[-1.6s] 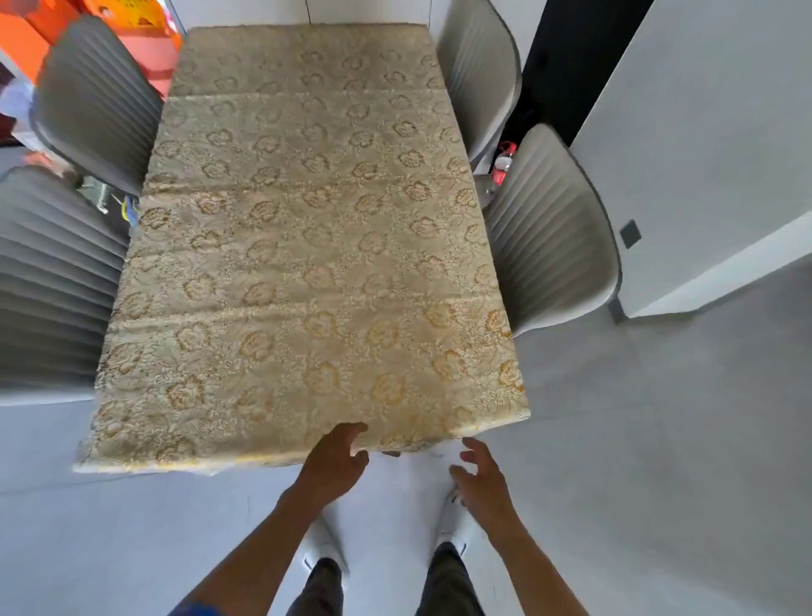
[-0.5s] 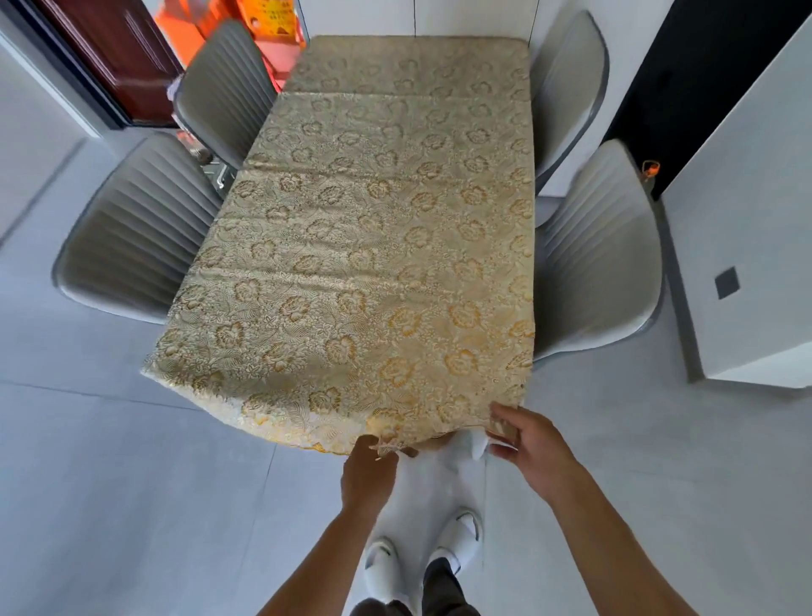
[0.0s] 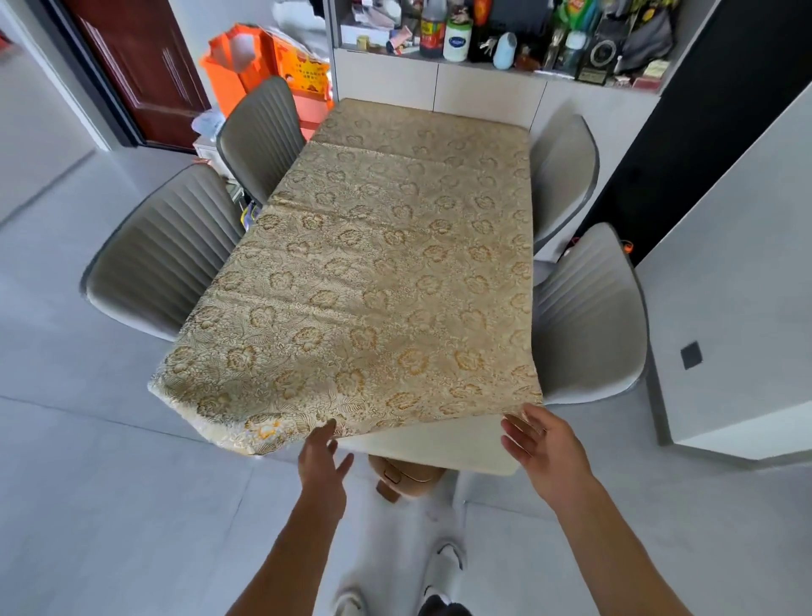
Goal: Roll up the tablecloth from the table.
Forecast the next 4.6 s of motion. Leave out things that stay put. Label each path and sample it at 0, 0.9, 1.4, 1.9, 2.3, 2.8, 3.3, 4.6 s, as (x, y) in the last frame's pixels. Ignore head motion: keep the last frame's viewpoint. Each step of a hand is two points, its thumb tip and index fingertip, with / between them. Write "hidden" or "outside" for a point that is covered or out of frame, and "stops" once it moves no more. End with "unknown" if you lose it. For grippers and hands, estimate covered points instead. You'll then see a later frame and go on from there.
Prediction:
gold and cream lace tablecloth: (381, 267) (423, 211) (383, 225) (370, 243) (363, 278) (374, 272) (378, 264) (384, 237)
left hand: (333, 427)/(337, 423) (380, 354)/(354, 331) (301, 357)/(314, 327) (281, 367)/(289, 358) (269, 434)/(278, 423) (298, 338)/(310, 325) (306, 332)/(306, 325) (332, 290)/(334, 272)
right hand: (520, 408)/(514, 407) (440, 347)/(437, 329) (408, 373)/(405, 352) (414, 393)/(414, 385) (399, 460)/(397, 450) (409, 354)/(410, 336) (412, 358)/(420, 342) (425, 294)/(431, 273)

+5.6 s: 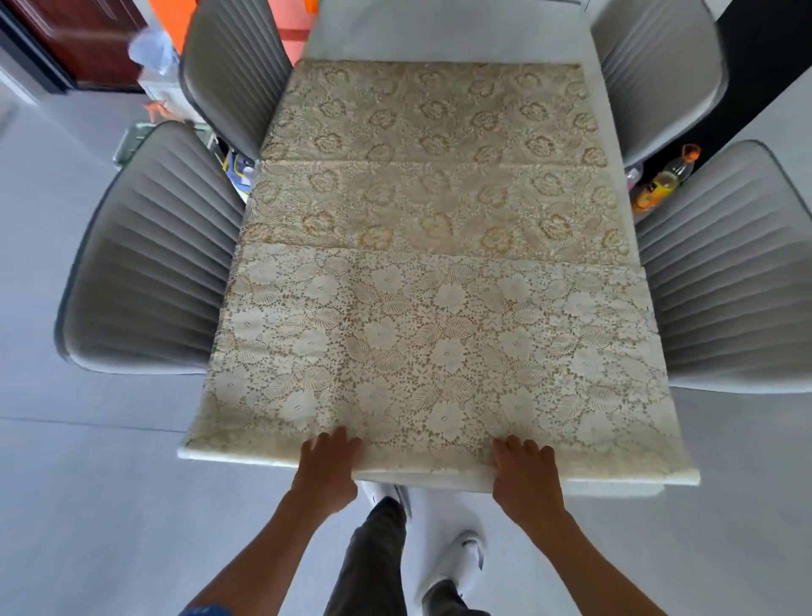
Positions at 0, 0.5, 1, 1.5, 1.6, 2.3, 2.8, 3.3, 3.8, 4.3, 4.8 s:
gold and cream lace tablecloth: (438, 260) (434, 259) (438, 245) (443, 242) (445, 239) (439, 203) (439, 219) (460, 280) (456, 284) (436, 250) (421, 245)
left hand: (343, 473)/(354, 447) (361, 313)/(368, 301) (382, 270)/(384, 244) (361, 261)/(375, 248) (352, 250)/(365, 243) (407, 316)/(408, 300) (359, 399)/(373, 376) (382, 450)/(388, 435) (383, 384)/(390, 364) (287, 260)/(285, 243) (268, 245)/(260, 248)
right hand: (519, 499)/(511, 474) (496, 340)/(486, 326) (523, 278)/(517, 256) (545, 272)/(538, 268) (550, 255)/(546, 257) (500, 304)/(494, 285) (556, 390)/(548, 383) (576, 506)/(570, 486) (527, 393)/(517, 370) (402, 299)/(415, 262) (374, 291)/(388, 250)

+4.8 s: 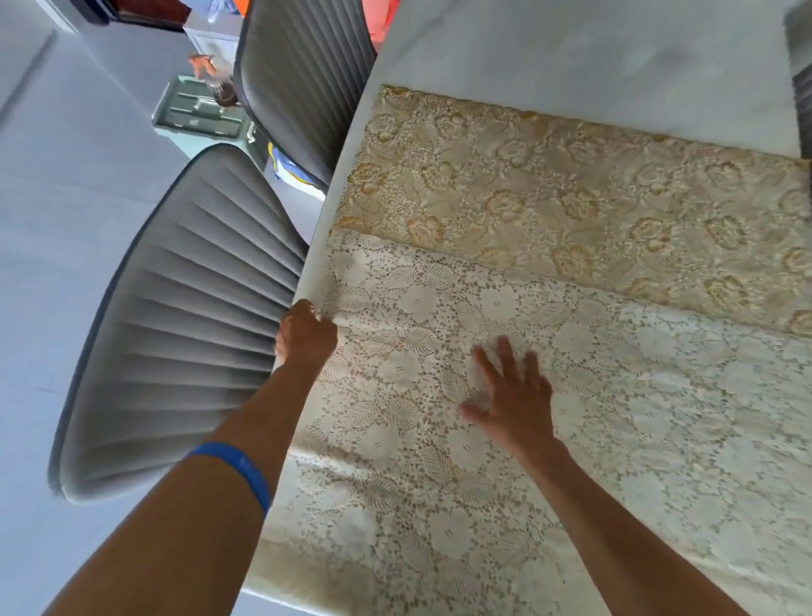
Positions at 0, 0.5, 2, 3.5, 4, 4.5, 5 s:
gold and cream lace tablecloth: (533, 356) (535, 369) (575, 344) (558, 341) (571, 374) (569, 457) (556, 407)
left hand: (326, 312)/(316, 311) (399, 309)/(397, 270) (463, 276)/(468, 276) (530, 359)/(528, 312) (443, 589)/(449, 540) (403, 606)/(419, 606) (454, 462)/(461, 431)
right hand: (456, 400)/(480, 341) (569, 380)/(569, 343) (703, 315)/(699, 317) (587, 392)/(604, 349) (601, 607)/(586, 530) outside (642, 501)/(640, 458)

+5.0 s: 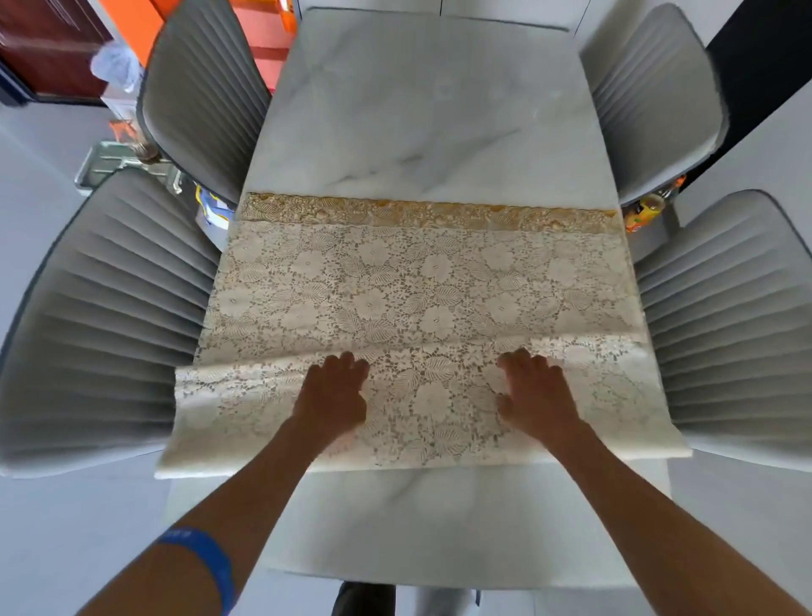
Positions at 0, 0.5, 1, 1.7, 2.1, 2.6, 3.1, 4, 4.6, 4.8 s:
gold and cream lace tablecloth: (429, 333) (437, 338) (446, 320) (440, 307) (431, 302) (439, 302) (426, 297) (462, 316) (466, 305) (463, 308)
left hand: (355, 394)/(361, 370) (386, 478)/(383, 466) (380, 259)/(377, 250) (367, 248)/(359, 229) (344, 214)/(347, 208) (355, 208)/(349, 204) (469, 247)/(460, 226) (479, 309)/(466, 289) (411, 272)/(413, 263) (359, 241)/(363, 230)
right hand: (508, 395)/(504, 365) (490, 461)/(475, 436) (489, 266)/(488, 247) (470, 240)/(477, 235) (470, 224)/(475, 221) (479, 220)/(483, 216) (519, 211)/(517, 207) (552, 323)/(554, 315) (610, 266)/(608, 267) (617, 254)/(606, 253)

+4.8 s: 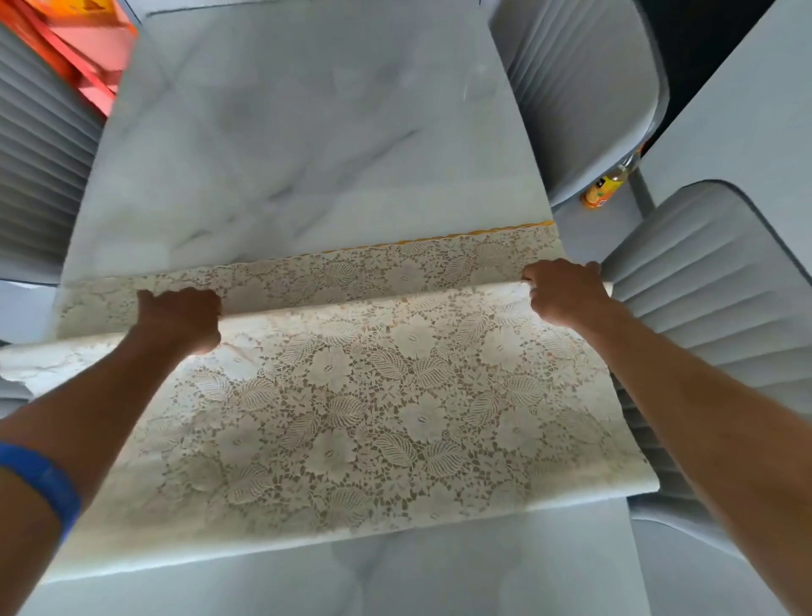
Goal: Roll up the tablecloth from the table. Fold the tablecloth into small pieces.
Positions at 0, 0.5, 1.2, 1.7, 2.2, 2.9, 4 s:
gold and cream lace tablecloth: (349, 400) (350, 370) (362, 358) (406, 353) (404, 356) (438, 397) hidden
left hand: (196, 330)/(210, 309) (198, 268)/(198, 250) (443, 275)/(440, 250) (495, 261)/(485, 233) (523, 245)/(515, 241) (507, 204)/(528, 206) unknown
right hand: (545, 289)/(530, 291) (533, 234)/(520, 218) (502, 351)/(524, 315) (502, 350)/(526, 314) (498, 351)/(523, 316) (619, 333)/(632, 318) unknown

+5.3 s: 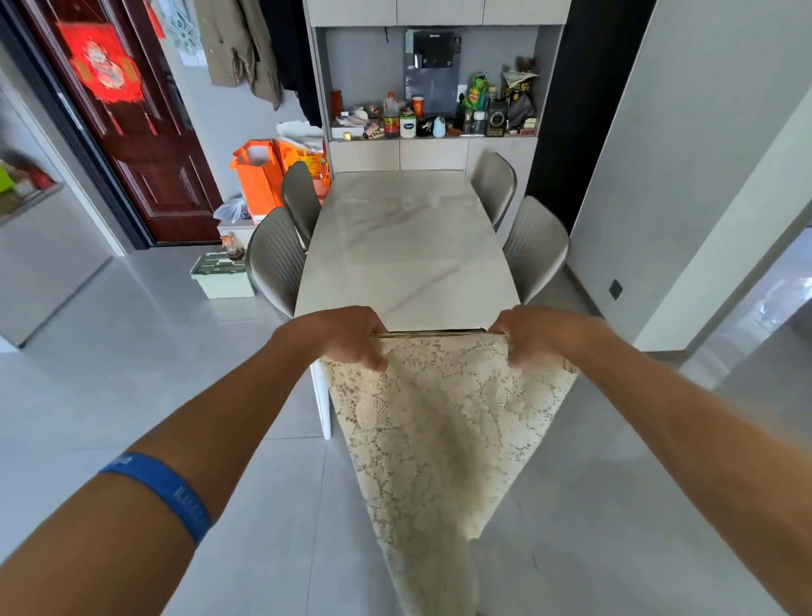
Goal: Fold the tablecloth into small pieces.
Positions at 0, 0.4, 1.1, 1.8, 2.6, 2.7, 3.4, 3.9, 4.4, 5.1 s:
gold and cream lace tablecloth: (438, 438) (400, 428) (367, 358) (357, 381) (393, 64) (394, 74) (390, 282) (394, 277) (390, 289) (396, 218)
left hand: (385, 372)/(370, 363) (335, 332)/(334, 323) (290, 311)/(293, 306) (282, 279)/(281, 253) outside (321, 29)/(327, 25) (353, 314)/(352, 319) (351, 285)/(351, 292) (351, 291)/(346, 292) (365, 209)/(362, 210)
right hand: (508, 363)/(497, 347) (496, 325)/(497, 324) (483, 296)/(486, 295) (454, 279)/(451, 264) outside outside (449, 311)/(448, 307) (441, 288)/(445, 291) (425, 282)/(425, 284) (427, 201)/(430, 203)

